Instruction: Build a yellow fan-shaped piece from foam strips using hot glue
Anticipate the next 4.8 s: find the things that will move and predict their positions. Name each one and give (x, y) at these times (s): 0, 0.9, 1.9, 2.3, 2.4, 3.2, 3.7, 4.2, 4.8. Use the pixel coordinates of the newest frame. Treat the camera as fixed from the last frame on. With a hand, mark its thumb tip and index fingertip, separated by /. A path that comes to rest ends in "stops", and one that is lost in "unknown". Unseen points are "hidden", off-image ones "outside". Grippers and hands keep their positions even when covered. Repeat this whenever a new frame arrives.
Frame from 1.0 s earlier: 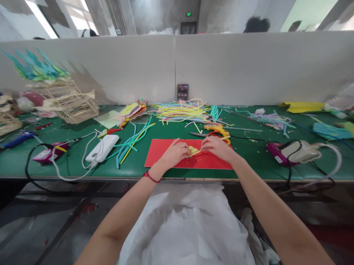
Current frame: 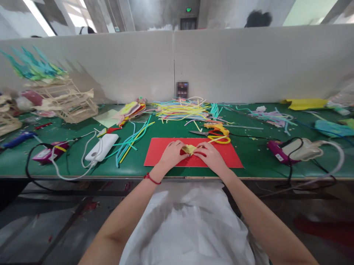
left hand: (189, 155)/(186, 149) (190, 161)/(189, 150) (191, 164)/(189, 152) stops

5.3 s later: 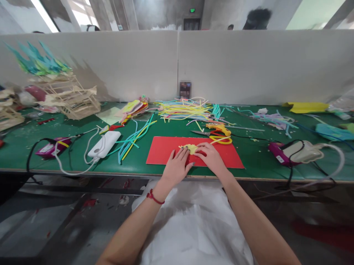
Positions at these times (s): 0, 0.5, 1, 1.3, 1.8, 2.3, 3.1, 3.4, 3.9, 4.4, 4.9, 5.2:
small pale yellow fan-shaped piece: (192, 148) (193, 148) (193, 148) (191, 148) (191, 148) (191, 148) (191, 147) (188, 134) (185, 128) (180, 130) stops
bent yellow foam strip: (212, 143) (204, 147) (197, 150) stops
orange hot glue gun: (219, 127) (219, 127) (219, 127) (216, 126) (237, 108) (218, 127) (219, 129) (221, 126) (216, 129) (208, 132) (205, 133) (205, 133)
left hand: (193, 163)/(191, 151) (193, 162)/(190, 150) (191, 161)/(186, 148) (190, 161)/(186, 148) (190, 161)/(186, 148) (186, 153)/(181, 144) (186, 149)/(184, 145) (189, 139)/(186, 135) (185, 132)/(182, 132) (183, 131)/(179, 133) stops
right hand: (196, 151)/(194, 153) (203, 147)/(200, 147) (221, 131)/(219, 130) (218, 127)/(222, 130) (234, 116)/(238, 114) (216, 134)/(214, 134) (215, 135)/(216, 132) (215, 134)/(217, 132) (204, 136)/(211, 134) (201, 140)/(206, 136) stops

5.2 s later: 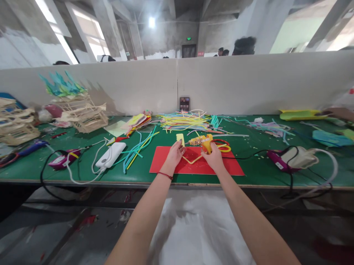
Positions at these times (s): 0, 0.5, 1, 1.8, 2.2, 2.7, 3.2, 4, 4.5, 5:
small pale yellow fan-shaped piece: (180, 139) (183, 139) (184, 140) (185, 140) (186, 140) (188, 141) (189, 141) (190, 142) stops
orange hot glue gun: (204, 141) (205, 141) (207, 140) (209, 140) (210, 139) (211, 139) stops
left hand: (182, 140)/(181, 142) (184, 141)/(182, 142) (185, 142)/(183, 143) (187, 144)/(185, 143) (187, 144)/(186, 143) (189, 145)/(187, 143) (190, 146)/(188, 144) (191, 147)/(190, 144) stops

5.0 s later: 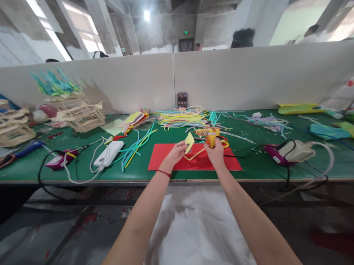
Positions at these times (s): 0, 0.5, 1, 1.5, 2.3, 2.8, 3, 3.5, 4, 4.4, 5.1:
small pale yellow fan-shaped piece: (190, 141) (189, 141) (188, 140) (188, 140) (177, 135) (186, 139) (189, 141) (189, 141) (190, 141) (190, 141) (197, 149)
bent yellow foam strip: (197, 155) (197, 155) (197, 155) (202, 147) (192, 157) (202, 148) (207, 147) (209, 142) (215, 140) (212, 139) (211, 141)
left hand: (190, 146)/(189, 143) (190, 146)/(189, 144) (189, 146)/(190, 144) (189, 146)/(189, 143) (178, 138)/(178, 139) (187, 143)/(186, 141) (190, 145)/(189, 142) (191, 145)/(189, 143) (190, 145)/(189, 142) (191, 146)/(191, 144) (198, 154)/(197, 152)
right hand: (205, 143)/(209, 142) (208, 138)/(216, 138) (208, 139)/(211, 145) (196, 151)/(198, 152) (201, 161)/(204, 162) (198, 147)/(200, 149) (198, 146)/(200, 147) (199, 145)/(199, 143) (204, 144)/(201, 141) (203, 142)/(200, 144) (202, 143)/(199, 144)

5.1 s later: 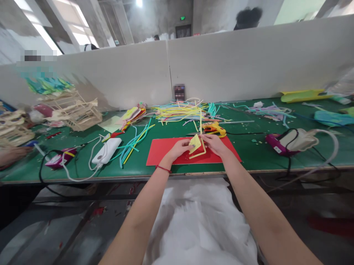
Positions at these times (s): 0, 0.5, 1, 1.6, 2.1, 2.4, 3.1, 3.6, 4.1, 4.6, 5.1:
small pale yellow fan-shaped piece: (195, 143) (196, 145) (198, 147) (199, 148) (199, 149) (199, 149) (199, 149) (200, 149) (200, 150) (199, 150) (194, 152)
left hand: (196, 147)/(194, 146) (198, 149)/(194, 150) (199, 151)/(192, 152) (198, 151)/(193, 154) (197, 152)/(193, 153) (197, 152)/(193, 153) (198, 153)/(194, 154) (198, 153)/(194, 154) (198, 152)/(193, 154) (198, 152)/(194, 153) (197, 145)/(197, 146)

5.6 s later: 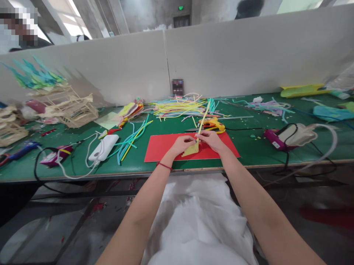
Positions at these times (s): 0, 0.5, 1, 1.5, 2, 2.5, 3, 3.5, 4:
small pale yellow fan-shaped piece: (192, 148) (192, 148) (186, 140) (186, 139) (188, 133) stops
bent yellow foam strip: (200, 129) (199, 129) (185, 124) (185, 124) (187, 119) (185, 119) (185, 119) (183, 121) (182, 121)
left hand: (196, 142)/(196, 143) (196, 143)/(196, 144) (187, 133)/(186, 134) (185, 132)/(185, 133) (190, 136)/(187, 139) stops

